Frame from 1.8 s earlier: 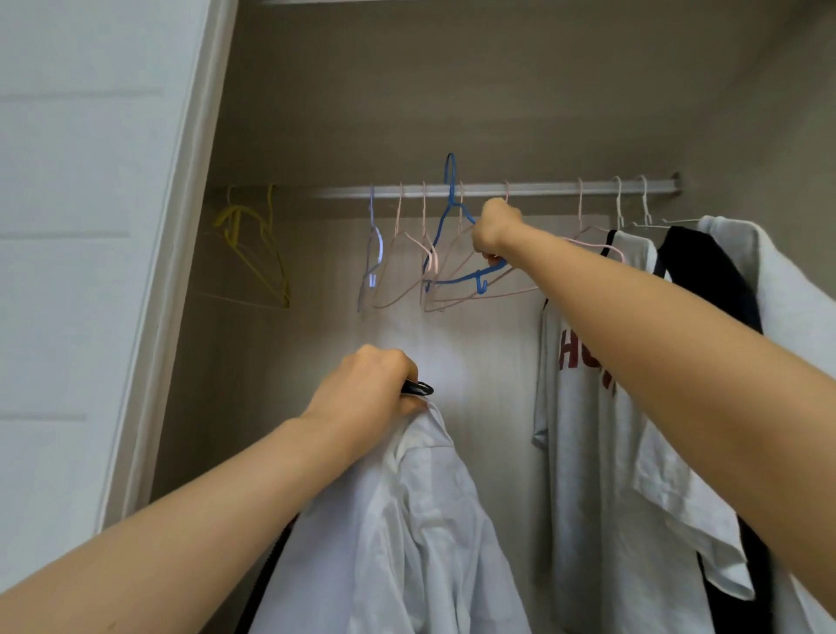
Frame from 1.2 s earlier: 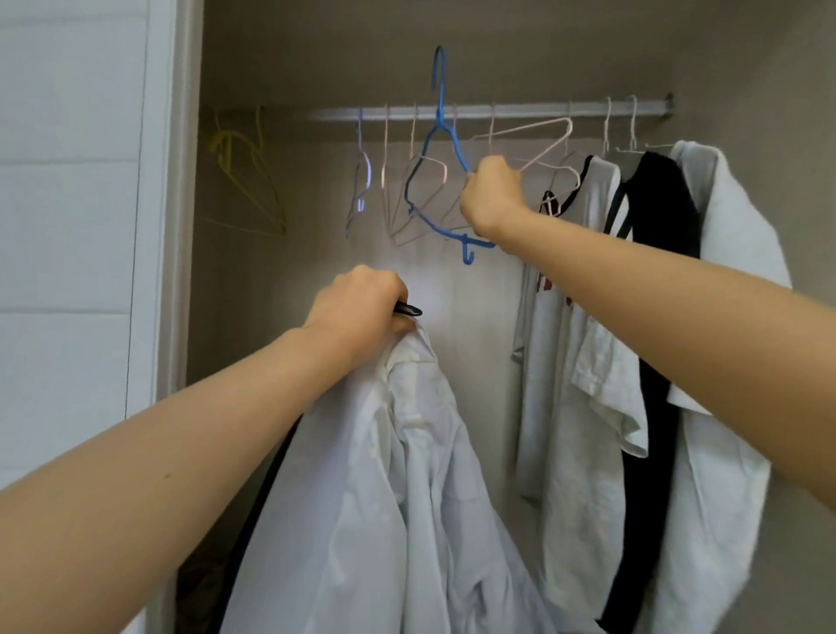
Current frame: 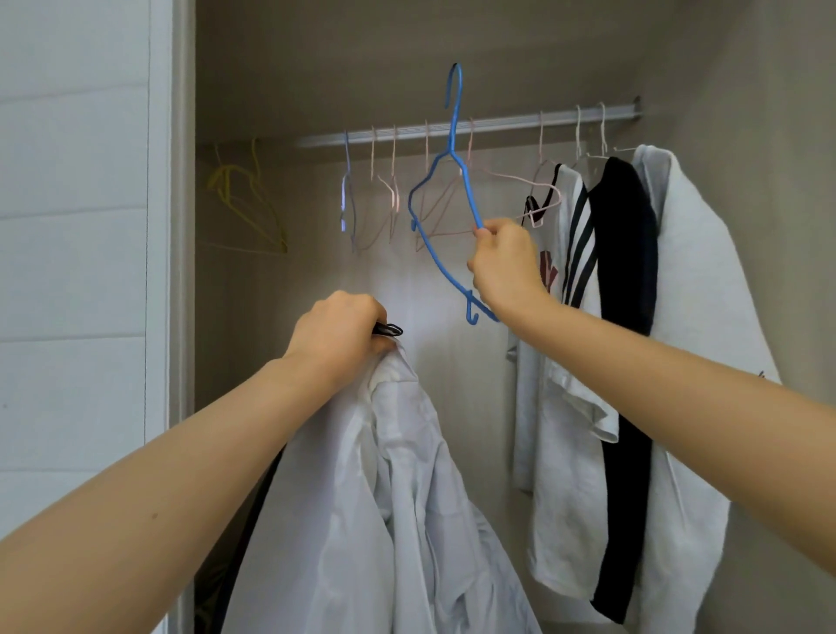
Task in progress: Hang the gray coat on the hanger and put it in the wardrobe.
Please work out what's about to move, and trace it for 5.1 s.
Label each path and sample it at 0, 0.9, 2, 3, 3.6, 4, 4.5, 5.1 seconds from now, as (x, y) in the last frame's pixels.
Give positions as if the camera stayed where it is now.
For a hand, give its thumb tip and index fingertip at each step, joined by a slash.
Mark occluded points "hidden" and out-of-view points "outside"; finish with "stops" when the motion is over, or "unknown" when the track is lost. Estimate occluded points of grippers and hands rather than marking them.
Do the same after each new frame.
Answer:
blue plastic hanger: (452, 222) (483, 499) outside outside hidden hidden hidden hidden
light gray coat: (379, 503) outside outside hidden hidden hidden hidden hidden
left hand: (388, 337)/(378, 331) (356, 410)/(346, 407) outside unknown
right hand: (486, 232)/(473, 235) (473, 393)/(493, 411) outside unknown

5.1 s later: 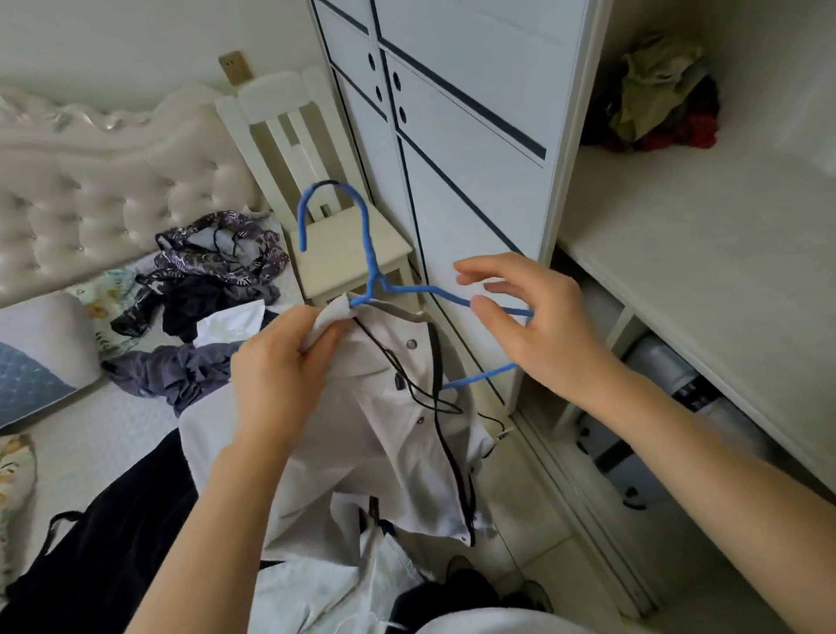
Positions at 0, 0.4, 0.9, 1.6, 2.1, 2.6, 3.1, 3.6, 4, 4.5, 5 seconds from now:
blue plastic hanger: (389, 294) (387, 271) (355, 278) (395, 320) (396, 290) (387, 293) (373, 294) (415, 287) (400, 290) (447, 274) (462, 265)
light gray coat: (353, 431) (359, 417) (344, 422) (401, 395) (397, 393) (377, 391) (381, 402) (399, 413) (410, 394) (430, 401) (433, 397)
left hand: (336, 321)/(321, 336) (330, 298)/(303, 335) (294, 313)/(270, 348) (327, 329)/(305, 345) (343, 306)/(337, 312) (332, 311)/(329, 314) (314, 318)/(314, 322) (363, 317)/(355, 310) (380, 326)/(303, 287) (296, 313)/(308, 323) (368, 318)/(381, 340)
right hand: (475, 298)/(458, 269) (469, 380)/(456, 369) (478, 367)/(477, 381) (552, 238)/(571, 263) (566, 321)/(538, 331) (495, 301)/(473, 312) (486, 333)/(498, 273) (474, 311)/(466, 304) (463, 319)/(454, 312) (509, 297)/(502, 279) (517, 297)/(511, 280)

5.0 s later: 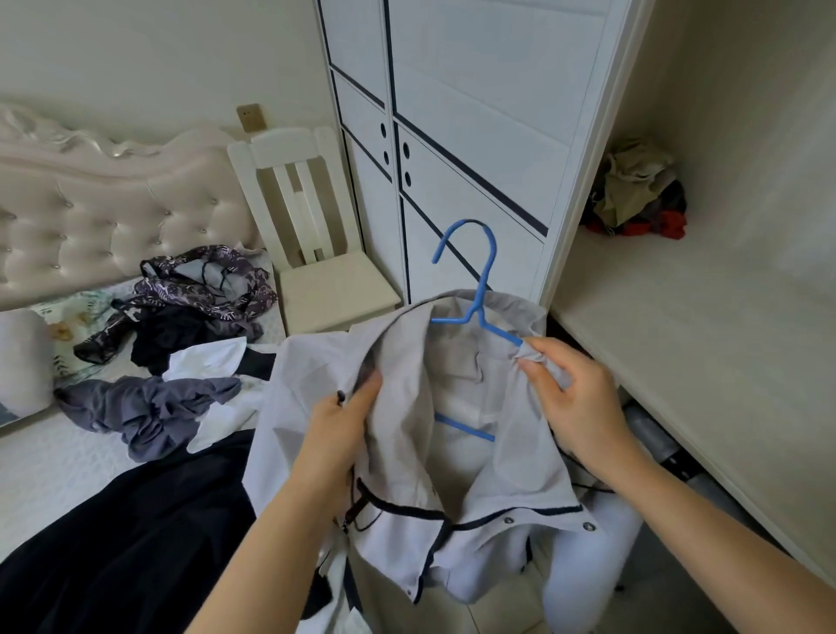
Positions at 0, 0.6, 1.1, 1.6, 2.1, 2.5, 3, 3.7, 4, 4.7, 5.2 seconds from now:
blue plastic hanger: (473, 327) (463, 322) (490, 276) (493, 182) outside outside hidden hidden hidden hidden hidden
light gray coat: (438, 457) (446, 429) (469, 421) (483, 363) (573, 249) (760, 173) outside outside outside hidden hidden
left hand: (378, 371)/(387, 393) (422, 318)/(412, 315) (450, 260)/(441, 275) (448, 165)/(452, 178) outside outside unknown
right hand: (524, 362)/(518, 345) (527, 352)/(523, 336) (595, 315)/(604, 313) (669, 275)/(657, 213) outside outside unknown

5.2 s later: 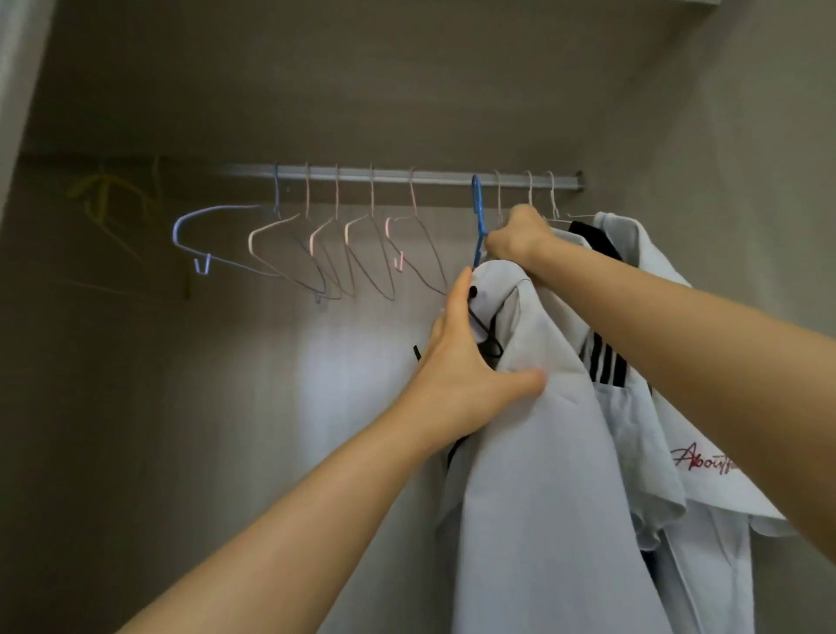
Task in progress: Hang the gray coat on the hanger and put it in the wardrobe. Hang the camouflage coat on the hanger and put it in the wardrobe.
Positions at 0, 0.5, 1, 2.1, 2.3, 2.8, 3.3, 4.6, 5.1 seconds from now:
blue plastic hanger: (479, 229) (466, 181) (459, 183) (439, 209) (439, 209) hidden hidden hidden hidden
light gray coat: (542, 477) (509, 403) (478, 389) (424, 501) (424, 501) (424, 501) (424, 501) hidden hidden
left hand: (549, 378)/(475, 259) (491, 290)/(468, 225) (475, 279)/(456, 232) (401, 408)/(392, 353) (354, 486)/(356, 427) outside unknown
right hand: (493, 241)/(497, 244) (471, 187)/(478, 186) (467, 192)/(470, 190) (422, 307)/(429, 265) (423, 393)/(423, 336) outside unknown

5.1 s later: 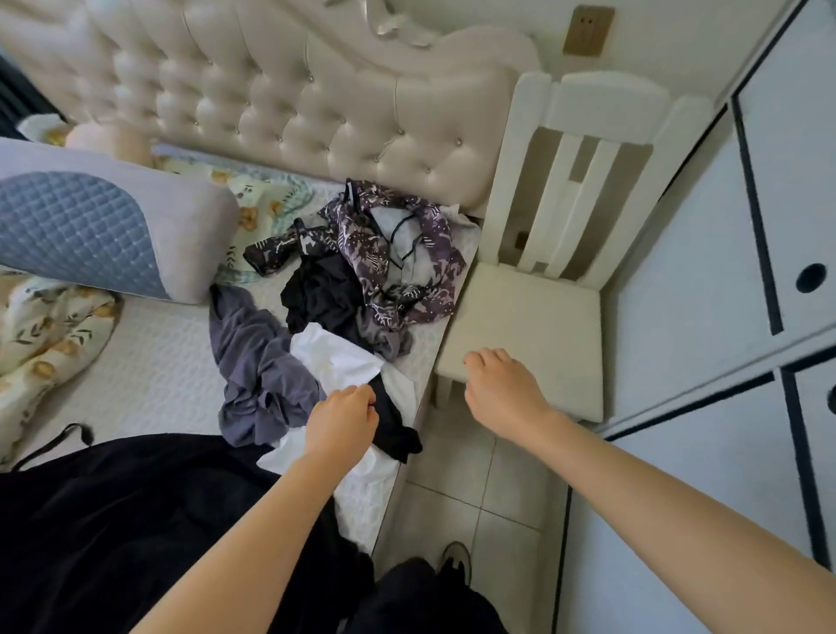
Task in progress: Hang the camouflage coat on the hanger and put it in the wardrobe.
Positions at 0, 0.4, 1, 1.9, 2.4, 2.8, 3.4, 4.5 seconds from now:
camouflage coat with gray lining: (392, 255) (392, 255) (392, 255) (390, 244) (392, 214) (396, 203) (421, 186) (472, 173)
left hand: (361, 401)/(367, 398) (372, 320)/(371, 328) (388, 300)/(386, 301) (389, 299)/(390, 302) (376, 240)/(382, 234) (370, 240)/(374, 238) (407, 238)/(420, 238) (466, 57)/(476, 53)
right hand: (472, 379)/(468, 363) (469, 291)/(463, 289) (455, 269)/(447, 265) (445, 277)/(441, 274) (440, 202)/(441, 202) (459, 176)/(458, 173) (512, 128)/(497, 111) (588, 79)/(574, 68)

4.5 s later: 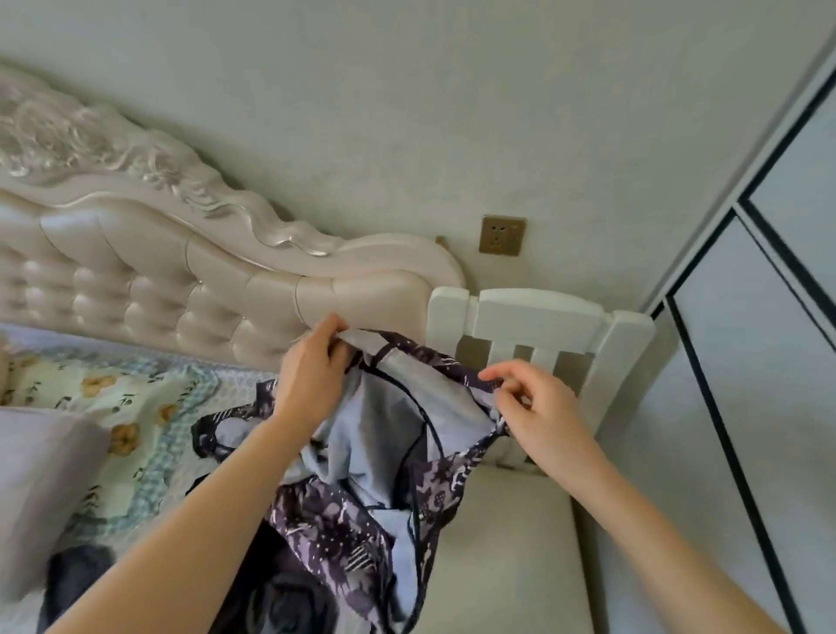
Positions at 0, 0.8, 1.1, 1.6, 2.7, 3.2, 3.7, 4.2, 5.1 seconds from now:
camouflage coat with gray lining: (372, 457) (449, 298) (501, 350) (733, 595) hidden hidden hidden hidden hidden
left hand: (340, 342)/(350, 340) (451, 95)/(404, 132) (493, 279)/(464, 222) (520, 411)/(497, 409) unknown
right hand: (498, 390)/(476, 382) (578, 102)/(556, 119) (710, 88)/(671, 120) unknown

